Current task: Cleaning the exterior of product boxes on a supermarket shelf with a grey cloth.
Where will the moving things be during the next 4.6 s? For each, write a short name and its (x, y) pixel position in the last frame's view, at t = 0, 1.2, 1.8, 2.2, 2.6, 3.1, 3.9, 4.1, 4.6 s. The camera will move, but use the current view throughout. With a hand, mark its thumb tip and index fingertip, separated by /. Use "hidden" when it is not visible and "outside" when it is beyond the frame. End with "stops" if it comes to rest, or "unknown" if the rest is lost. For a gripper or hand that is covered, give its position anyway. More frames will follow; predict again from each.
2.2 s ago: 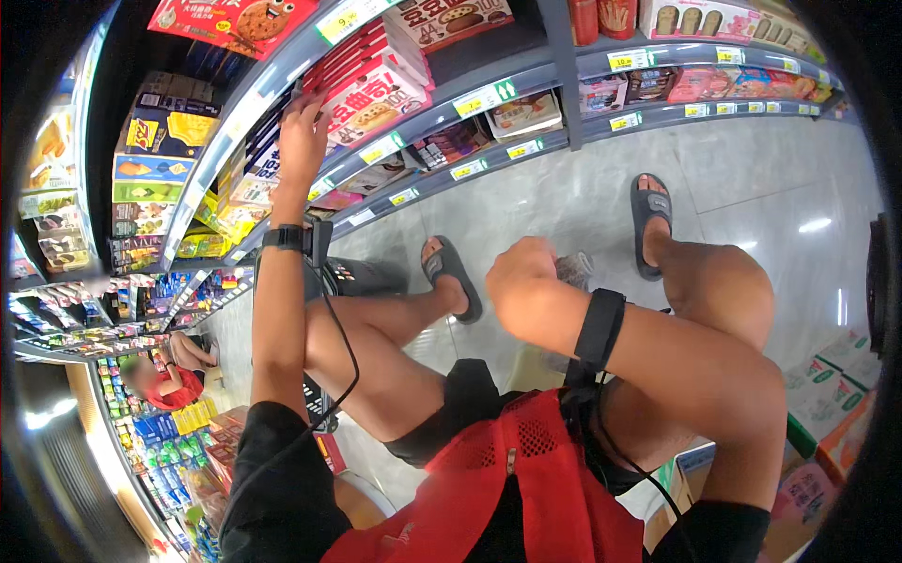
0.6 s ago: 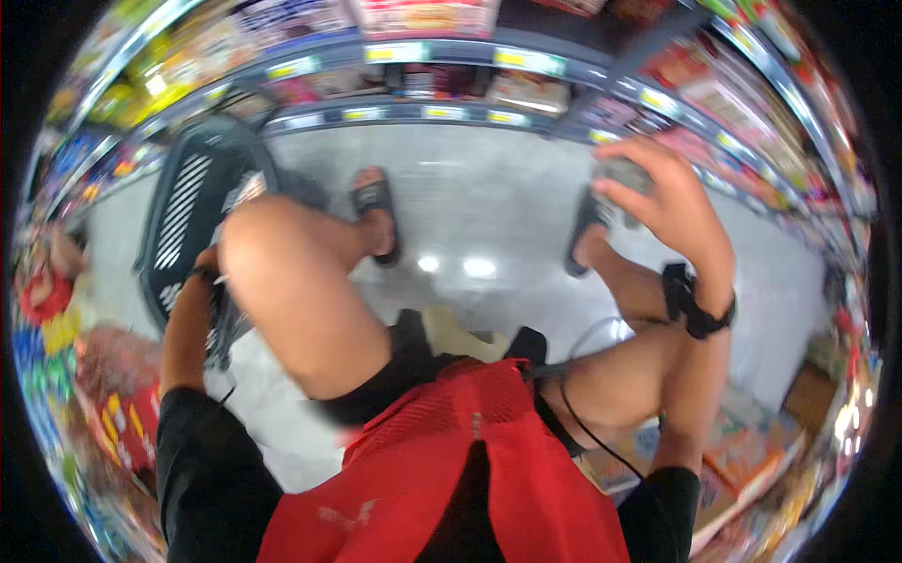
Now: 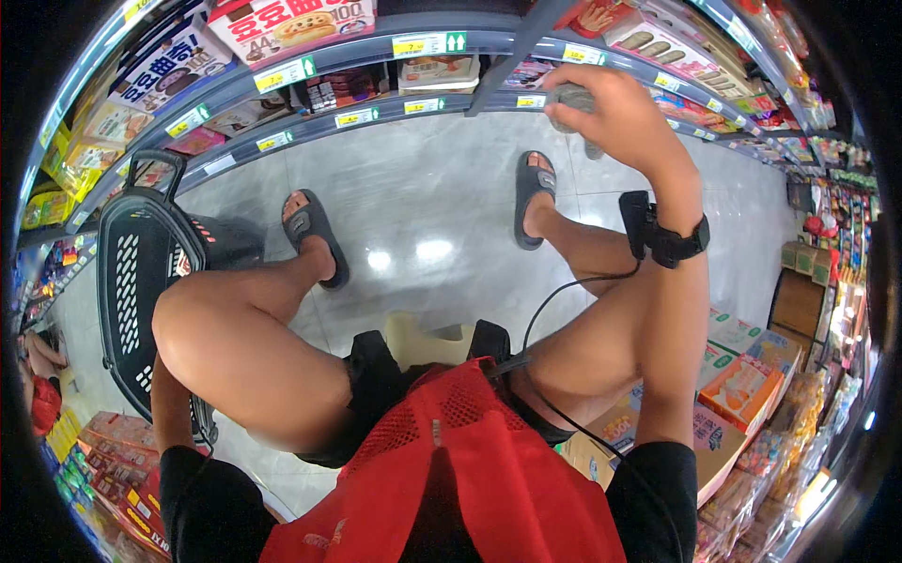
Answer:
grey cloth: (571, 107) (617, 123) (672, 78) (568, 33) (469, 78) (521, 100) (598, 44) (604, 78) (653, 145)
red and white cookie box: hidden (110, 200) (472, 80) (499, 77) (469, 53) (502, 69) (518, 90) (512, 98) (523, 119)
left hand: (278, 235)/(280, 229) (97, 219)/(75, 184) (449, 80)/(437, 52) (495, 72)/(475, 30) (434, 28)/(439, 18) (474, 24)/(478, 23) (502, 49)/(507, 45) (503, 56)/(510, 57) (518, 74)/(527, 84)
right hand: (560, 109)/(558, 88) (606, 131)/(607, 104) (656, 65)/(663, 36) (533, 70)/(553, 30) (496, 116)/(463, 62) (518, 80)/(516, 54) (583, 27)/outside (561, 67)/(589, 14) (678, 81)/(701, 52)

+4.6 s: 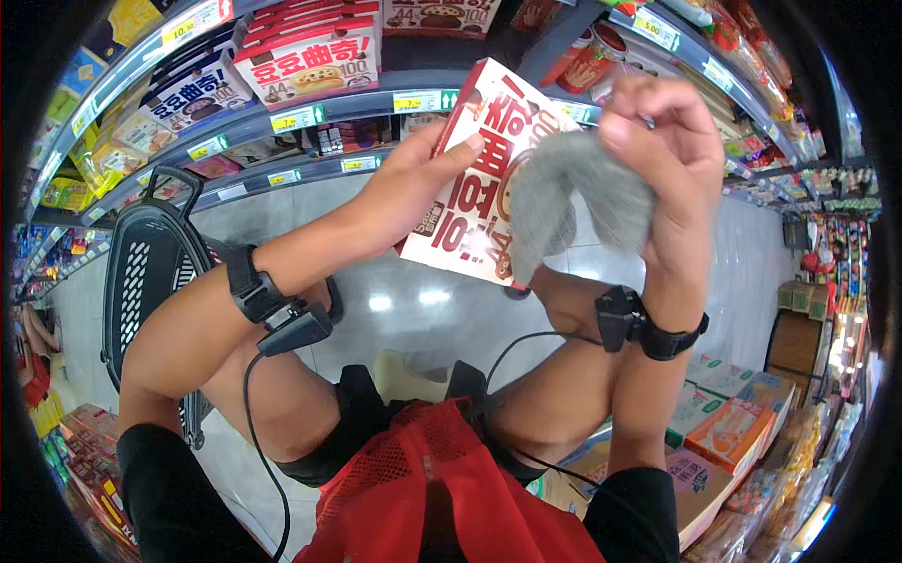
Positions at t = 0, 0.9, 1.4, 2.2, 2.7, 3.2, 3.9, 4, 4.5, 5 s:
grey cloth: (581, 194) (512, 205) (534, 227) (502, 216) (495, 178) (492, 186) (452, 150) (465, 142) (484, 159) (489, 162)
red and white cookie box: (486, 176) (523, 248) (510, 204) (511, 208) (511, 179) (488, 172) (442, 116) stops
left hand: (480, 136)/(494, 143) (503, 179)/(530, 170) (500, 180)/(522, 169) (484, 136)/(513, 149) (443, 98)/(476, 105) (437, 102)/(477, 125) (372, 69)/(417, 70) (381, 69)/(430, 75) (387, 74)/(441, 86) (387, 73)/(435, 89)
right hand: (602, 134)/(628, 102) (578, 169)/(557, 81) (602, 141)/(600, 134) (538, 162)/(568, 80) (426, 207)/(476, 90) (496, 135)/(521, 63) (420, 166)/(403, 89) (448, 140)/(444, 65) (496, 150)/(490, 98) (516, 147)/(506, 103)

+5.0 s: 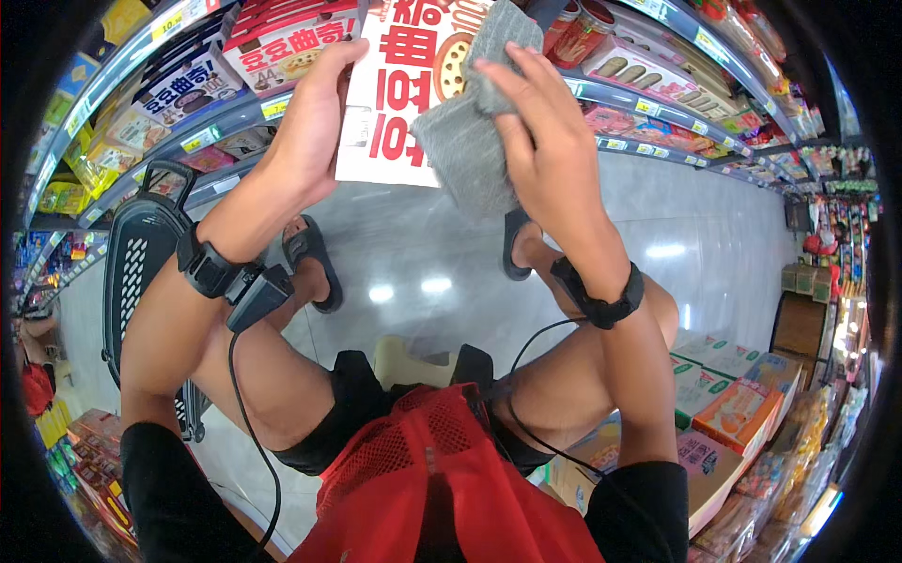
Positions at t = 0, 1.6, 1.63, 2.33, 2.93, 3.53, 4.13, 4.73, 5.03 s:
grey cloth: (476, 127) (673, 41) (656, 27) (623, 79) (494, 11) (435, 34) (418, 68) (389, 94) (332, 144)
red and white cookie box: (420, 87) (428, 79) (430, 76) (367, 49) (386, 103) (374, 126) (351, 111) (334, 76) (315, 65)
left hand: (369, 45)/(419, 60) (381, 29)/(437, 53) (383, 30)/(442, 56) (364, 55)/(419, 74) (435, 83)/(495, 146) (440, 55)/(497, 116) (345, 55)/(421, 72) (339, 85)/(362, 104) (386, 37)/(418, 58)
right hand: (503, 112)/(489, 67) (678, 36)/(688, 15) (651, 30)/outside (654, 83)/(674, 46) (461, 70)/(478, 15) (422, 120)/(395, 71) (415, 158)/(384, 103) (373, 169)/(334, 129) (336, 233)/(291, 206)

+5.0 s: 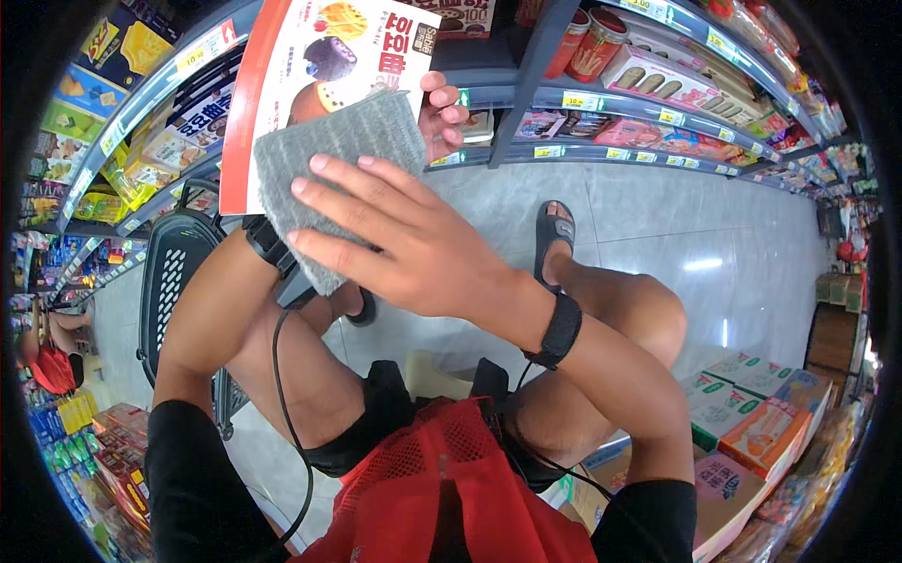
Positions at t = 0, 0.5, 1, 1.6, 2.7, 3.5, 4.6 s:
grey cloth: (342, 176) (403, 79) (358, 148) (630, 80) (575, 123) hidden (474, 152)
red and white cookie box: (327, 99) (340, 122) (311, 106) (447, 101) (444, 85) (471, 155) (421, 80)
left hand: (391, 68)/(424, 87) (357, 80)/(439, 79) (344, 65)/(431, 62) (381, 36)/(409, 57) (378, 43)/(373, 63) (460, 99)/(443, 88) (371, 46)/(438, 69)
right hand: (350, 257)/(307, 233) (403, 152)/(361, 104) (364, 226)/(315, 197) (679, 49)/(652, 35) (597, 77)/(581, 72) (470, 94)/(438, 99) (491, 212)/(474, 149)

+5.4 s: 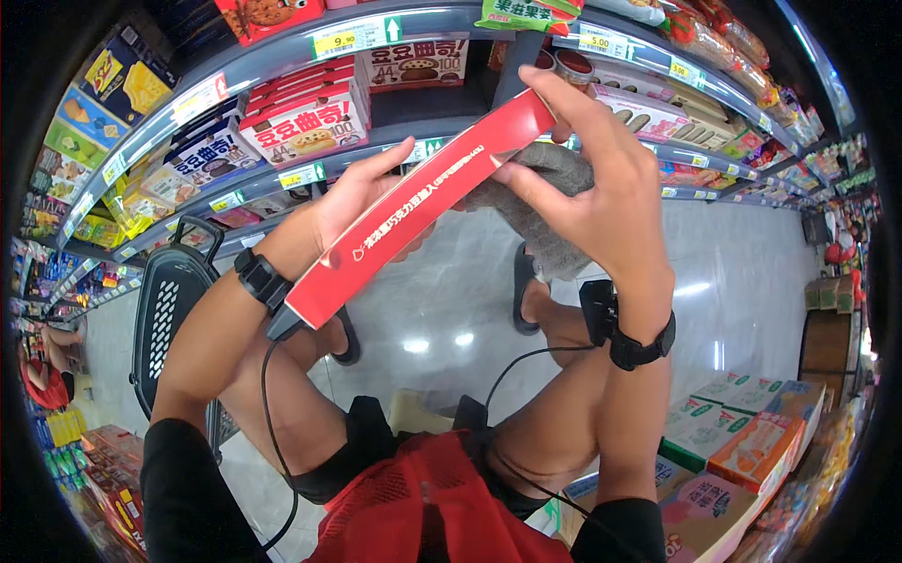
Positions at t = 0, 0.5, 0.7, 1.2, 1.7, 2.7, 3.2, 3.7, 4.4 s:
grey cloth: (543, 204) (575, 260) (586, 251) (544, 208) (518, 240) (501, 238) (516, 264) (535, 284) (532, 267)
red and white cookie box: (420, 208) (445, 213) (487, 211) (459, 188) (433, 98) (413, 71) stops
left hand: (409, 136)/(461, 205) (421, 183)/(449, 206) (407, 180)/(417, 177) (439, 189)/(445, 152) (421, 80)/(423, 54) (387, 53)/(399, 31) (346, 148)/(348, 134) (192, 320)/(187, 324) (244, 335)/(249, 332)
right hand: (512, 166)/(537, 76) (523, 209)/(536, 161) (527, 216)/(547, 186) (497, 177)/(514, 149) (492, 224)/(506, 186) (478, 229)/(486, 188) (484, 252)/(496, 211) (503, 287)/(514, 252) (503, 264)/(521, 241)

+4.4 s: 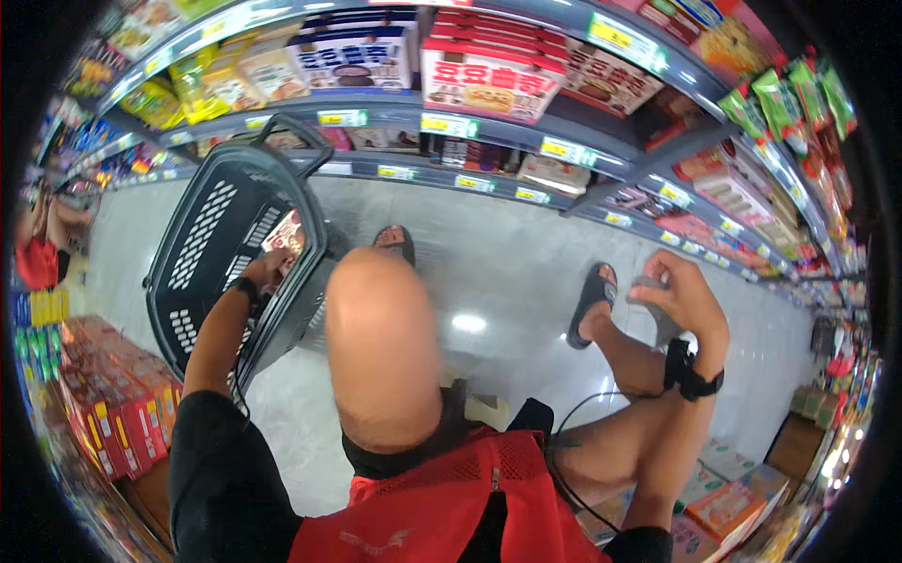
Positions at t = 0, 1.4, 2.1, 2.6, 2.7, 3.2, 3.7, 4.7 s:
grey cloth: (658, 310) (737, 263) (699, 245) (700, 237) (691, 229) (675, 234) (718, 215) (670, 268)
red and white cookie box: (283, 239) (583, 236) (655, 233) (641, 244) (641, 239) (639, 245) (641, 247) (642, 178)
left hand: (292, 262)/(298, 260) (621, 222)/(622, 188) (672, 211)/(668, 207) (664, 210)/(668, 215) (661, 207)/(663, 208) (660, 191)/(667, 200) (673, 207)/(674, 200) (626, 121)/(643, 145)
right hand: (638, 298)/(655, 283) (781, 261)/(786, 234) (654, 265)/(671, 254) (688, 246)/(709, 235) (673, 245)/(696, 233) (665, 257)/(685, 235) (707, 233)/(724, 216) (672, 300)/(680, 284)

